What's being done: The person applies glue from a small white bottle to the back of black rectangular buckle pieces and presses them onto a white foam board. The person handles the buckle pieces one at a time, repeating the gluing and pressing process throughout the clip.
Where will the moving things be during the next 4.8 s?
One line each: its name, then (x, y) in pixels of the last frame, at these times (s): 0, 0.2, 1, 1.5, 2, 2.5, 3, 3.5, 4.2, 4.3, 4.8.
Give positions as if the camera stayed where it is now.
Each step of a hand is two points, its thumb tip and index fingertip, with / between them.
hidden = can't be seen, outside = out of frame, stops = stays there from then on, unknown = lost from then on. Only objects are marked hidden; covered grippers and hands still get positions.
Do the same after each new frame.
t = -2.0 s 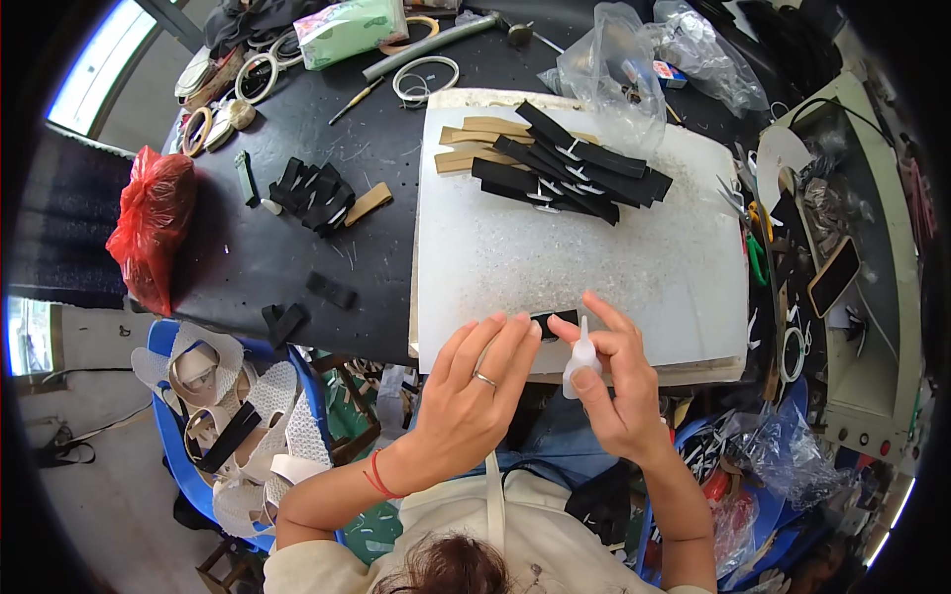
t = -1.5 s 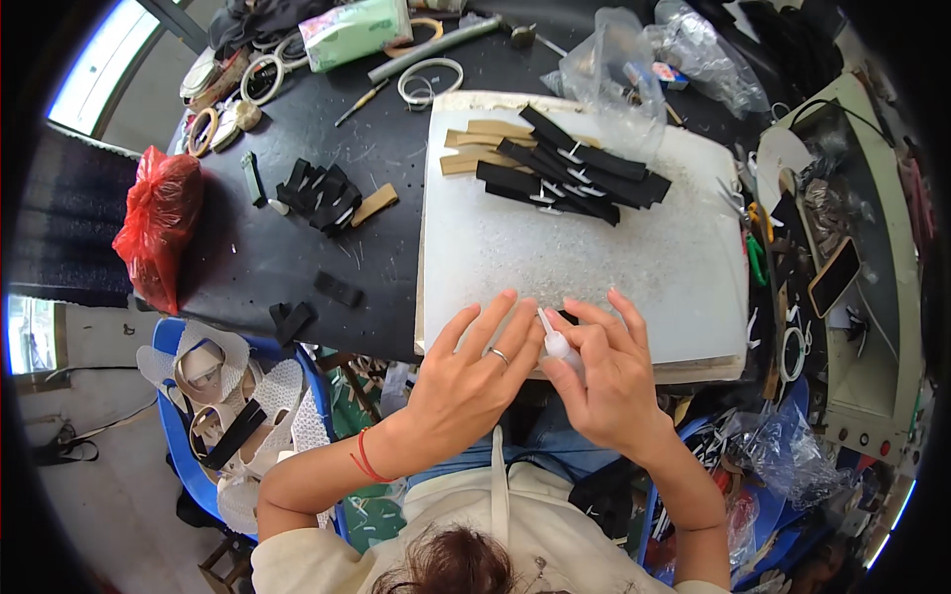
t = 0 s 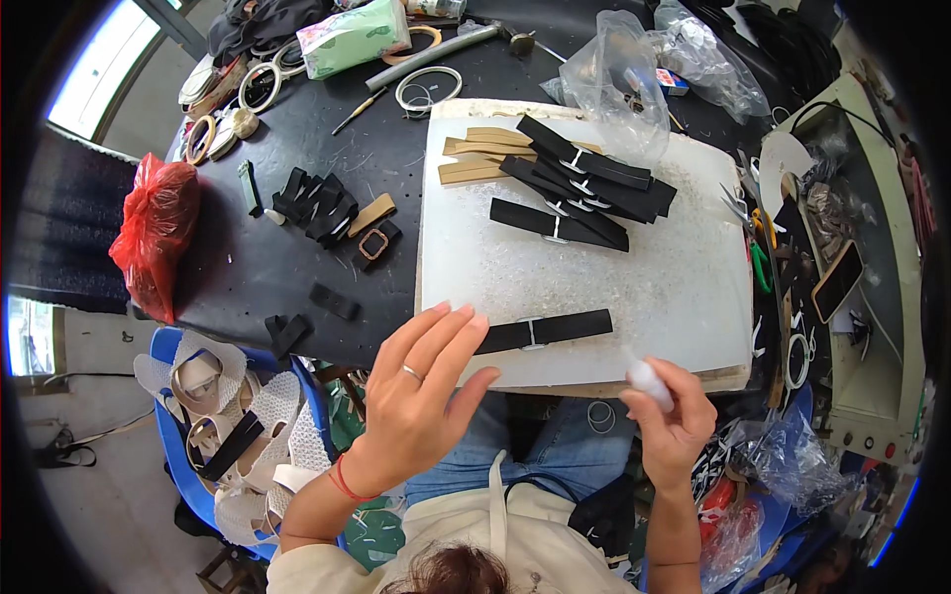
small white glue bottle: (649, 385) (603, 376) (571, 378) (571, 378) (588, 377) (594, 359) (636, 367) (587, 384) (569, 381) (562, 378) (567, 359)
left hand: (480, 372)/(479, 322) (506, 368)/(499, 306) (521, 355)/(529, 330) (513, 355)/(524, 329) (508, 372)/(516, 331) (488, 362)/(484, 343) (486, 367)/(478, 317) (499, 381)/(513, 347) (502, 366)/(523, 337) (499, 371)/(522, 342) (495, 370)/(515, 330)
right hand: (619, 397)/(648, 362) (579, 387)/(604, 353) (542, 388)/(566, 359) (551, 385)/(567, 364) (560, 389)/(584, 355) (574, 372)/(595, 343) (613, 380)/(639, 356) (566, 388)/(591, 354) (550, 385)/(566, 351) (541, 389)/(559, 350) (547, 373)/(555, 329)

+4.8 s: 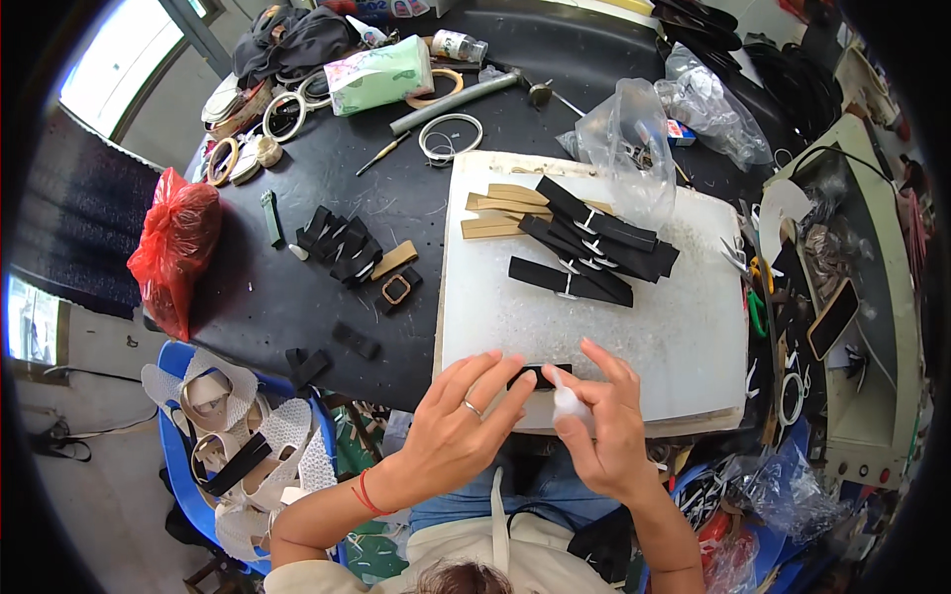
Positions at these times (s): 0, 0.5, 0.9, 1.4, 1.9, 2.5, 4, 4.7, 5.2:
small white glue bottle: (571, 407) (616, 406) (640, 417) (582, 424) (571, 442) (566, 439) (628, 426) (580, 436) (576, 436)
black strap with buckle: (539, 377) (445, 298) hidden hidden hidden hidden hidden hidden hidden
black strap with buckle: (569, 282) (569, 282) (568, 287) (550, 383) (550, 384) (550, 386) stops
left hand: (505, 415)/(525, 379) (420, 327)/(426, 311) (521, 292)/(548, 271) (536, 408)/(534, 389) (532, 397)/(531, 376) (527, 395)/(539, 371) (498, 449)/(476, 405) (507, 415)/(534, 396) (510, 427)/(536, 394)
right hand: (552, 419)/(561, 380) (598, 410)/(610, 388) (635, 420)/(643, 397) (560, 433)/(585, 404) (546, 446)/(573, 417) (539, 446)/(567, 418) (621, 428)/(635, 412) (566, 440)/(583, 415) (561, 439)/(579, 411)

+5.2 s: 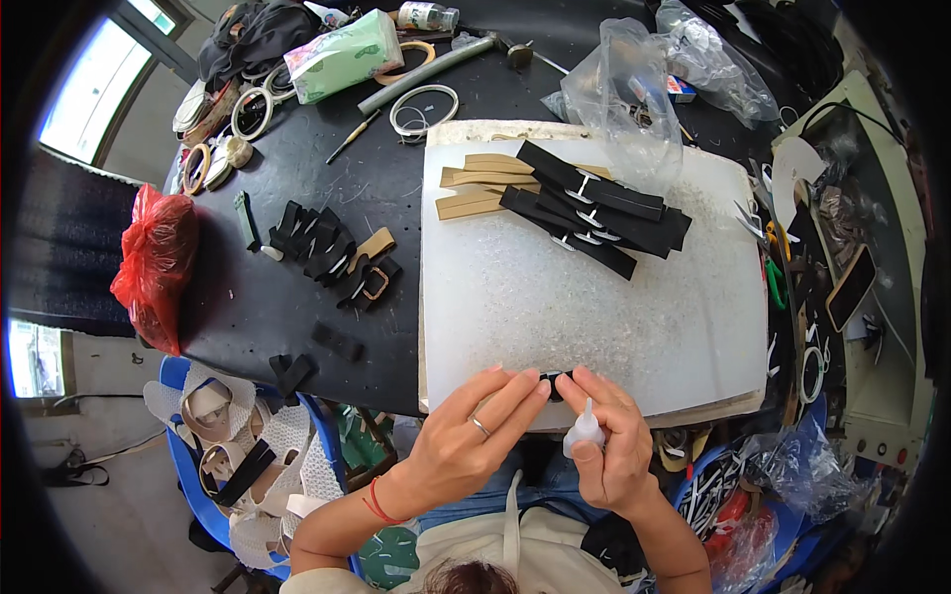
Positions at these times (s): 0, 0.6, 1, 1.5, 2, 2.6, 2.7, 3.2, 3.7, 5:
small white glue bottle: (584, 432) (590, 418) (603, 401) (636, 416) (664, 460) (577, 432) (575, 435) (572, 435) (622, 427) (636, 438)
black strap with buckle: (582, 184) (582, 184) (582, 184) (613, 197) (568, 374) (553, 378) (553, 378) (551, 377) (557, 385) (564, 385)
left hand: (511, 422)/(538, 386) (517, 417)/(535, 384) (490, 401)/(511, 378) (566, 202)/(605, 166) (544, 403)/(555, 368) (542, 386)/(540, 368) (541, 387)/(541, 369) (534, 386)/(540, 365) (506, 431)/(504, 401) (529, 444)/(537, 413)
right hand: (568, 437)/(587, 404) (572, 430)/(590, 399) (593, 407)/(598, 380) (629, 421)/(636, 388) (645, 470)/(659, 436) (553, 440)/(578, 410) (554, 443)/(578, 412) (551, 443)/(575, 412) (599, 438)/(627, 408) (616, 444)/(638, 412)

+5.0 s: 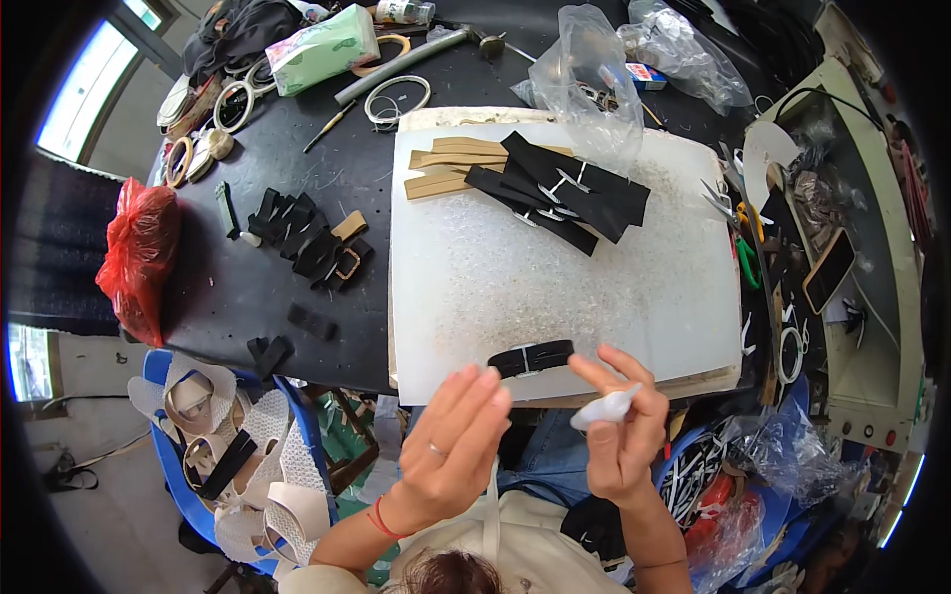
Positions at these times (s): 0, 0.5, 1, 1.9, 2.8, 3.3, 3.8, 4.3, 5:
small white glue bottle: (605, 410) (570, 400) (553, 410) (573, 373) (640, 417) (554, 421) (544, 422) (574, 405) (581, 385)
black strap with buckle: (529, 358) (529, 358) (539, 359) (500, 338) hidden hidden hidden hidden hidden
black strap with buckle: (581, 172) (581, 172) (581, 172) (581, 172) (560, 312) (528, 363) (528, 362) (533, 366) (503, 360)
left hand: (498, 419)/(502, 385) (497, 389)/(515, 366) (502, 398)/(522, 374) (458, 369)/(482, 341) (507, 336)/(536, 306) (511, 391)/(518, 355) (507, 393)/(520, 354) (486, 390)/(485, 354) (400, 410)/(370, 359)
right hand: (584, 415)/(606, 384) (555, 407)/(569, 376) (534, 412)/(554, 378) (563, 381)/(572, 358) (621, 425)/(637, 391) (531, 429)/(553, 390) (522, 429)/(546, 394) (557, 418)/(576, 380) (570, 405)/(602, 366)

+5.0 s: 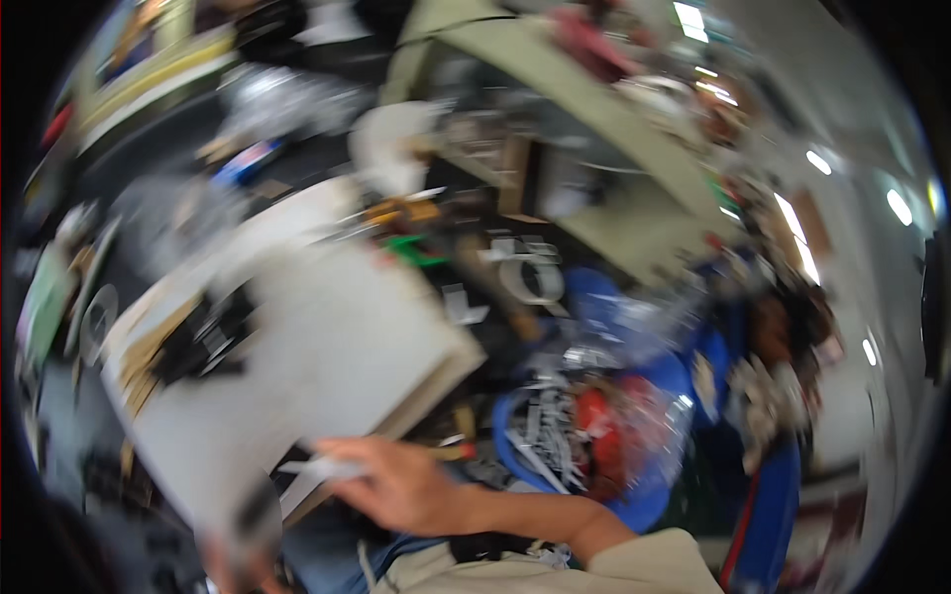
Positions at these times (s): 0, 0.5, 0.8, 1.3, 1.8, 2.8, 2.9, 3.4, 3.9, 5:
small white glue bottle: (327, 469) (321, 507) (329, 500) (322, 501) (318, 502) (355, 444) (350, 445) (381, 467) (329, 501) (345, 464)
black strap with buckle: (215, 337) (215, 337) (215, 337) (215, 337) (215, 337) (215, 337) (215, 337) (263, 467) (270, 478) (263, 484)
left hand: (251, 562)/(204, 538) (269, 526)/(246, 501) (276, 518)/(266, 499) (288, 522)/(283, 495) (295, 526)/(282, 496) (128, 465)/(110, 445) (162, 430)/(153, 409) (259, 504)/(251, 475) (288, 505)/(272, 481) (264, 515)/(241, 498)
right hand: (335, 487)/(328, 445) (315, 519)/(303, 483) (325, 509)/(318, 480) (319, 511)/(310, 481) (317, 515)/(306, 485) (351, 452)/(347, 428) (345, 455)/(339, 429) (371, 484)/(367, 456) (325, 514)/(311, 483) (341, 488)/(327, 458)

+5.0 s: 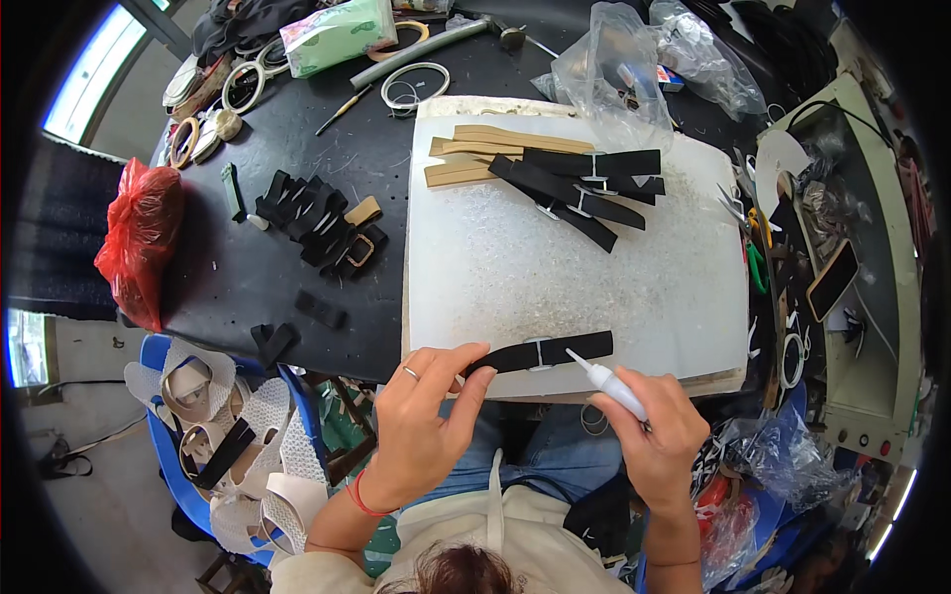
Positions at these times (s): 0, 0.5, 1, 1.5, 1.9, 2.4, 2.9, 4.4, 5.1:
small white glue bottle: (615, 389) (605, 391) (642, 383) (579, 393) (583, 399) (568, 390) (567, 395) (569, 370) (634, 394)
black strap with buckle: (539, 353) (541, 353) (543, 352) (546, 350) (543, 352) (549, 344) (554, 346) (500, 309) (366, 264)
left hand: (486, 375)/(483, 345) (488, 374)/(467, 359) (482, 372)/(469, 361) (501, 387)/(525, 353) (497, 378)/(524, 351) (508, 392)/(528, 361) (526, 410)/(533, 364) (454, 368)/(472, 328) (359, 285)/(352, 257)
right hand: (585, 404)/(609, 373) (584, 402)/(613, 374) (629, 386)/(646, 364) (554, 400)/(577, 368) (563, 406)/(580, 376) (545, 404)/(565, 363) (552, 401)/(570, 374) (554, 388)/(569, 347) (610, 403)/(631, 377)

